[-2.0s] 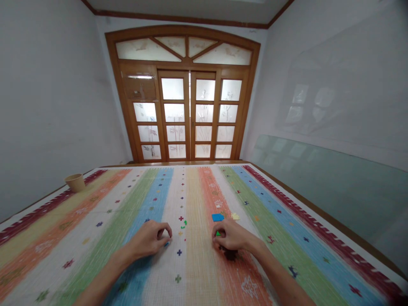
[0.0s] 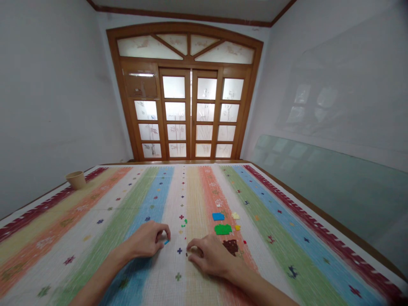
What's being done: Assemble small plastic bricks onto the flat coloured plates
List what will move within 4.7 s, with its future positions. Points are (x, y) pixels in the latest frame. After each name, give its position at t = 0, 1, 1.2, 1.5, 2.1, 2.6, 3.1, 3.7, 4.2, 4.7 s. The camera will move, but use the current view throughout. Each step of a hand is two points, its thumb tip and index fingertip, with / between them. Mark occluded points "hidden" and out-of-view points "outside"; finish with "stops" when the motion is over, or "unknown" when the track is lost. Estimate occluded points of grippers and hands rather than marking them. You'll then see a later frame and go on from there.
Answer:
small blue brick: (165, 242) (172, 236) (173, 234) stops
small brown brick: (187, 254) (187, 256) (187, 255) (190, 244) (194, 236) (195, 236) (202, 223) (204, 223) (214, 213) (218, 221)
left hand: (160, 247)/(168, 242) (175, 241)/(177, 238) (176, 236)/(177, 234) (177, 236)/(178, 233) (177, 238)/(179, 235) stops
right hand: (190, 259)/(187, 252) (189, 258)/(186, 255) (190, 255)/(187, 253) (192, 246)/(189, 244) (196, 237)/(194, 236) (194, 235)/(194, 237) (204, 223)/(203, 226) (207, 224)/(205, 225) (217, 215)/(214, 217) (219, 222)/(218, 225)

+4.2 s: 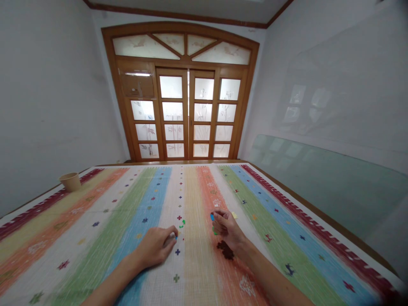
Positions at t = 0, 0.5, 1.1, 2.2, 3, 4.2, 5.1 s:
small brown brick: (212, 213) (216, 221) (218, 256) (218, 254) (218, 252) (218, 245) hidden
right hand: (214, 215)/(212, 217) (216, 222)/(216, 225) (219, 260)/(217, 256) (220, 258)/(216, 254) (223, 253)/(219, 254) (219, 240)/(213, 239) (215, 227)/(211, 228)

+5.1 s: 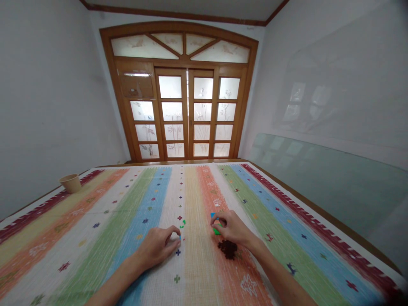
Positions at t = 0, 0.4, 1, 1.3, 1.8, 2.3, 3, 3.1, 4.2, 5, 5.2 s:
small blue brick: (178, 237) (184, 240) (189, 246) (189, 246) (190, 247) (190, 247) (189, 243) (189, 242) (192, 238) (207, 223) (206, 223)
left hand: (177, 241)/(180, 237) (182, 243)/(184, 238) (188, 247)/(187, 243) (187, 248)/(187, 245) (189, 250)/(189, 245) (188, 250)/(189, 244) (188, 246)/(188, 241) (188, 246)/(188, 242) (188, 246)/(187, 235) (180, 238)/(183, 237) (177, 236)/(181, 236)
right hand: (216, 226)/(212, 227) (203, 237)/(202, 237) (191, 249)/(191, 250) (191, 248)/(190, 249) (189, 249)/(190, 248) (189, 249)/(188, 250) (190, 245)/(190, 246) (190, 245)/(190, 246) (191, 240)/(192, 240) (209, 225)/(212, 228) (207, 223)/(209, 227)

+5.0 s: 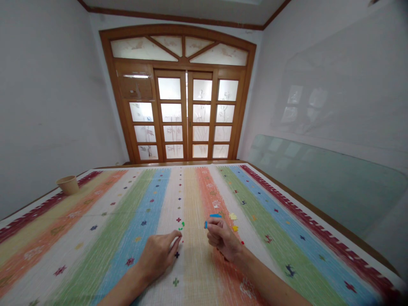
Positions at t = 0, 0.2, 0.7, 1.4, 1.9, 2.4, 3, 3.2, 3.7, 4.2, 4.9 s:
small blue brick: (206, 224) (205, 224) (209, 218) (222, 205) (224, 213) (222, 215) (222, 218) stops
right hand: (208, 227)/(211, 230) (206, 225)/(208, 229) (210, 218)/(210, 222) (222, 203)/(223, 207) (227, 214)/(226, 216) (226, 217)/(226, 218) (225, 216)/(225, 218) (225, 216)/(224, 217) (225, 217)/(223, 217) (225, 216)/(223, 216) (222, 213)/(218, 214)

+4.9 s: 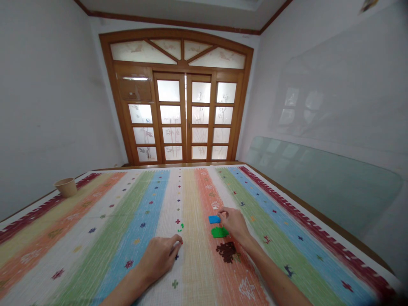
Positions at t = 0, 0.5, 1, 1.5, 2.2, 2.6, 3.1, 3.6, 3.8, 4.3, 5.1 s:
small red brick: (182, 244) (182, 247) (183, 247) (182, 247) (183, 248) (187, 242) (190, 239) (192, 236) (194, 234) (199, 225) (212, 214)
right hand: (221, 214)/(217, 215) (211, 221)/(209, 221) (200, 237)/(197, 237) (188, 249)/(185, 247) (186, 249)/(182, 250) (188, 242)/(184, 242) (192, 240)/(188, 241) (192, 235)/(192, 239) (194, 232)/(195, 237) (200, 226)/(203, 230) (213, 216)/(215, 221)

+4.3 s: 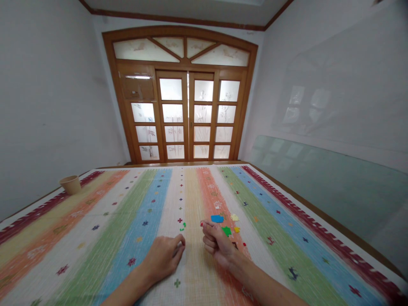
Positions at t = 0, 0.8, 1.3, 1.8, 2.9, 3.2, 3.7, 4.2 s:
small red brick: (201, 224) (216, 214) (225, 212) (225, 219) (245, 244) stops
left hand: (183, 247)/(184, 248) (181, 247)/(183, 248) (181, 247)/(183, 248) (181, 247)/(183, 248) (181, 247)/(183, 248) (181, 248)/(183, 248) (181, 247)/(183, 248) (177, 236)/(180, 232)
right hand: (203, 226)/(206, 229) (216, 216)/(218, 220) (225, 213)/(225, 215) (222, 222)/(223, 223) (249, 241)/(249, 242) (249, 245)/(250, 245) (247, 242)/(246, 242) (225, 231)/(224, 232)

